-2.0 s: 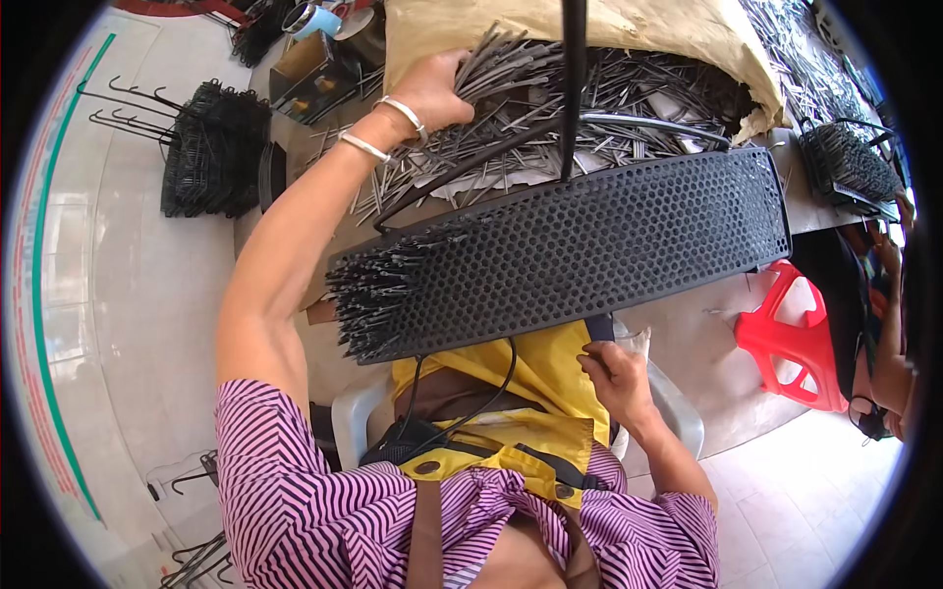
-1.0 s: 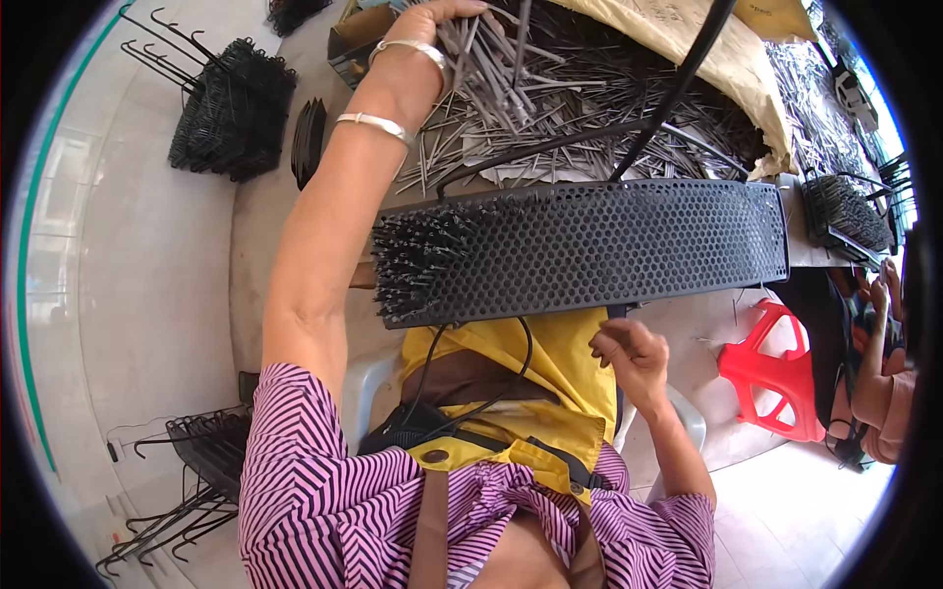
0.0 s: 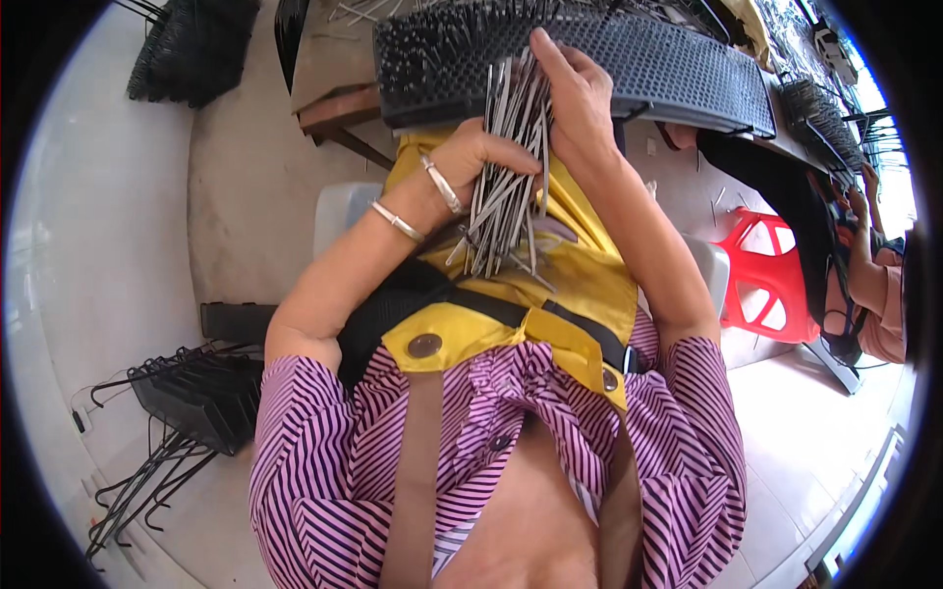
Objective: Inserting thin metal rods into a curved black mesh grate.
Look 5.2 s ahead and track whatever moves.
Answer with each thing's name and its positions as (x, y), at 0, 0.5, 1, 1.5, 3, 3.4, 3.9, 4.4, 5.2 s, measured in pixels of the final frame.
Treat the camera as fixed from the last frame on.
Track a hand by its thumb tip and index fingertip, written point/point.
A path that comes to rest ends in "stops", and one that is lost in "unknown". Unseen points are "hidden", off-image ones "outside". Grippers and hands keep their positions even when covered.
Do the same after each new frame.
large bundle of thin metal rods: (510, 165) (511, 178) (516, 144) (508, 183) (505, 174) (507, 171) (503, 177) stops
small bunch of thin metal rods: hidden hidden hidden hidden (535, 110) (545, 82) (558, 49) (552, 10) (502, 1)
left hand: (532, 164)/(543, 149) (540, 174)/(544, 162) (538, 171)/(541, 168) (532, 190)/(542, 164) (531, 191)/(536, 159) (531, 185)/(534, 165) stops
right hand: (537, 39)/(524, 53) (561, 67)/(573, 51) (460, 275)/(434, 248) (607, 11)/(596, 0) (532, 66)/(527, 65) (563, 38)/(553, 40) (584, 16)/(578, 11) outside outside

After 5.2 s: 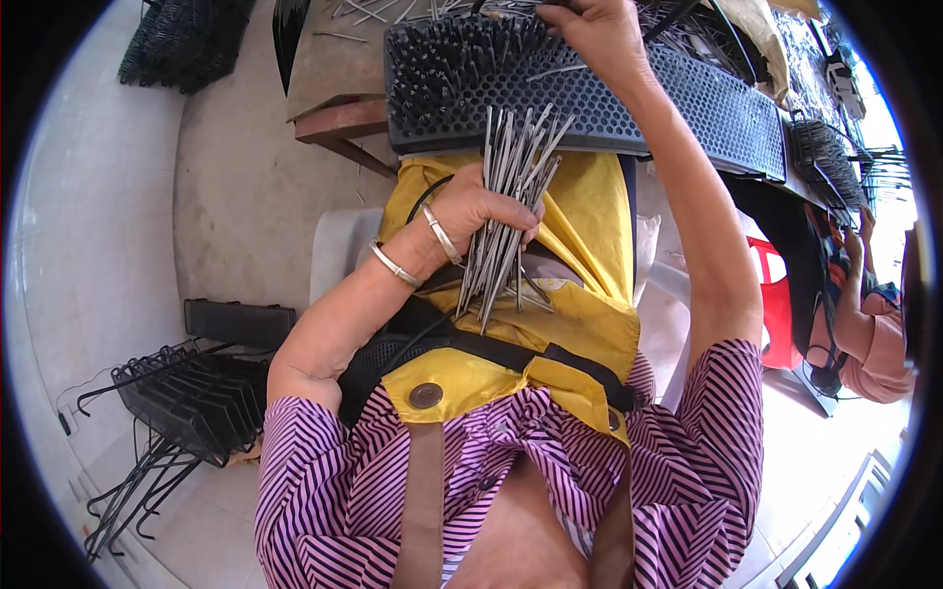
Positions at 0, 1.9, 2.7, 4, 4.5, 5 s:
right hand: (548, 8)/(554, 3) (599, 53)/(595, 28) (584, 26)/(587, 6) (564, 18)/(568, 14) (563, 8)/(571, 5) (555, 6)/(561, 8)

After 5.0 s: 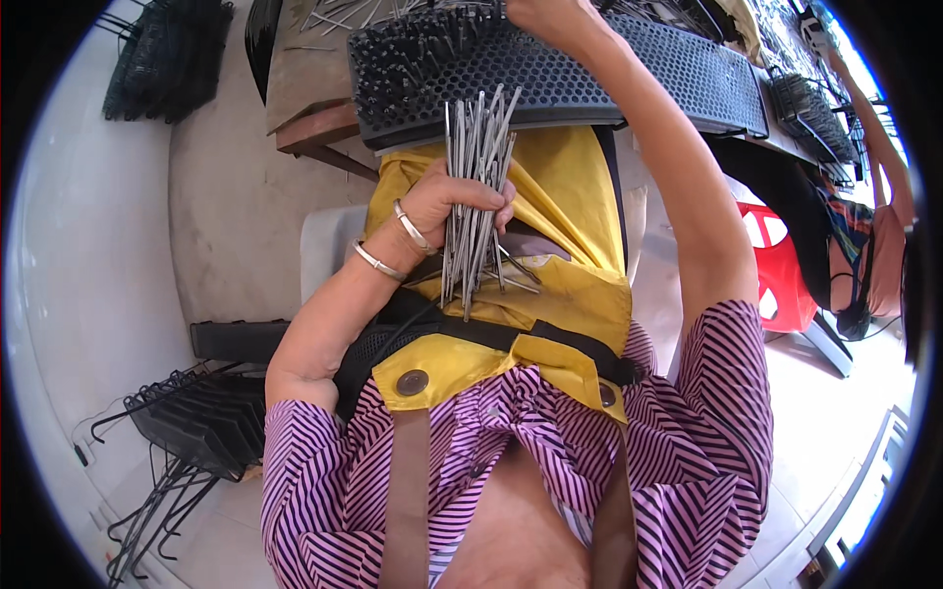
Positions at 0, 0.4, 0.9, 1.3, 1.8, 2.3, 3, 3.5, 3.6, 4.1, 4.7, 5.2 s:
small bunch of thin metal rods: hidden hidden hidden (539, 108) (543, 26) (529, 14) (489, 10) (481, 11) (482, 12) (498, 11) (506, 10) outside
right hand: outside (525, 45)/(540, 31) (525, 106)/(526, 110) (548, 73)/(542, 76) (581, 9)/(575, 3) outside outside (500, 5)/(518, 3) (501, 10)/(513, 1) (504, 15)/(517, 10) (498, 20)/(508, 18) outside

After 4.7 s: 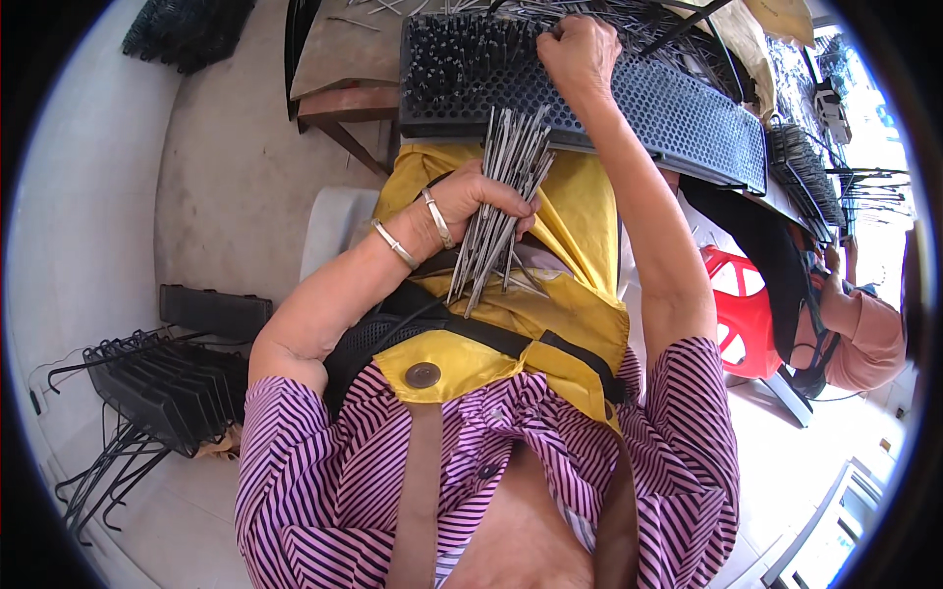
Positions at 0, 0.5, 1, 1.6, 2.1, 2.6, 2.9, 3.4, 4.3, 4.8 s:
small bunch of thin metal rods: (553, 32) (568, 16) (573, 52) hidden hidden hidden hidden hidden hidden hidden
small bunch of thin metal rods: hidden hidden hidden hidden (578, 54) (552, 44) (543, 44) hidden hidden hidden
right hand: (543, 40)/(551, 40) (553, 21)/(565, 24) (559, 39)/(571, 39) (546, 110)/(542, 109) (625, 33)/(619, 35) (582, 19)/(580, 17) (568, 23)/(567, 22) (582, 19)/(579, 17) (531, 25)/(544, 23) (537, 132)/(533, 134)

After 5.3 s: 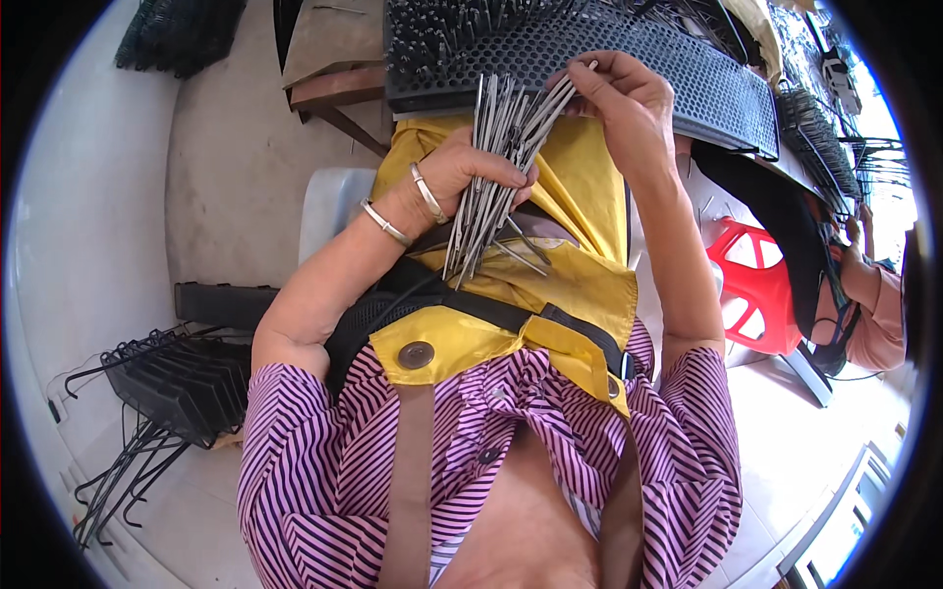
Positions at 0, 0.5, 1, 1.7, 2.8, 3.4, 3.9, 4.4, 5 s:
large bundle of thin metal rods: (495, 174) (492, 175) (490, 173) (489, 173) (490, 174) (481, 174) (492, 169) (478, 179) (487, 203)
small bunch of thin metal rods: (553, 106) (584, 57) (561, 11) (518, 17) (498, 6) outside (523, 2) hidden hidden
left hand: (519, 179)/(536, 150) (522, 184)/(534, 156) (516, 181)/(528, 160) (517, 179)/(528, 159) (515, 179)/(528, 154) (504, 178)/(520, 150) (515, 174)/(532, 143) (495, 195)/(511, 162) (511, 200)/(533, 165)
right hand: (573, 70)/(567, 65) (627, 35)/(619, 32) outside outside outside (514, 0)/outside (532, 14)/(542, 3) (495, 73)/(482, 77) (498, 112)/(490, 107)

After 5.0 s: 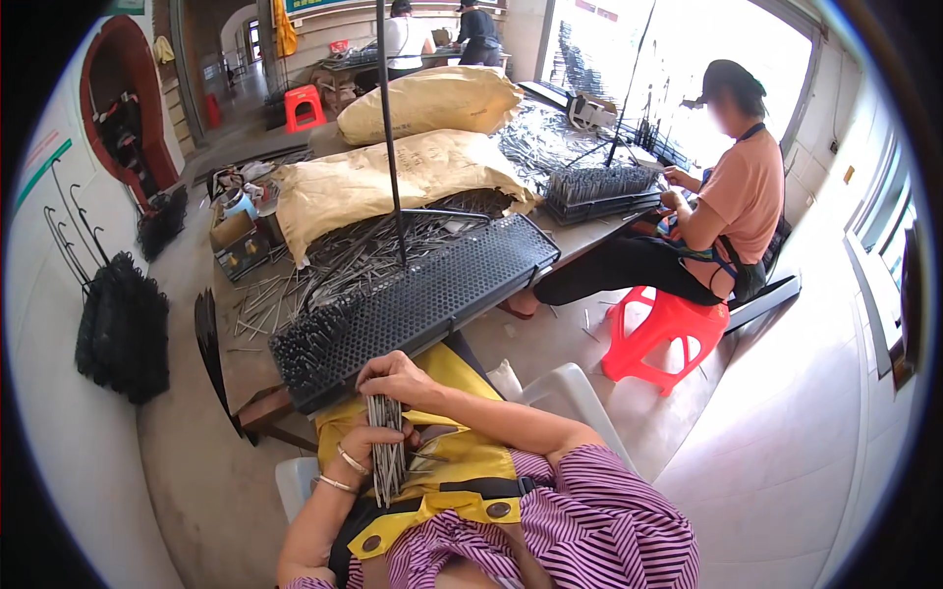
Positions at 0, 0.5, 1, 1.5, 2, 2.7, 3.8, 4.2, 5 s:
large bundle of thin metal rods: (386, 446) (356, 415) (350, 411) (360, 417) (324, 448) (307, 463) (321, 463) (308, 460) (337, 428)
thin metal rod: hidden hidden hidden hidden hidden hidden (389, 455) (369, 434) (367, 406)
left hand: (397, 436)/(400, 409) (359, 400)/(366, 384) (341, 383)/(351, 375) (365, 396)/(363, 383) (334, 433)/(330, 418) (306, 445)/(309, 431) (320, 446)/(328, 435) (304, 438)/(312, 430) (342, 411)/(348, 400)
right hand: (362, 389)/(357, 388) (416, 344)/(407, 352) (400, 394)/(390, 378) (363, 374)/(366, 372) (363, 393)/(360, 394) (382, 446)/(379, 445) (393, 460)/(397, 450) (377, 444)/(373, 439) (356, 416)/(351, 405)

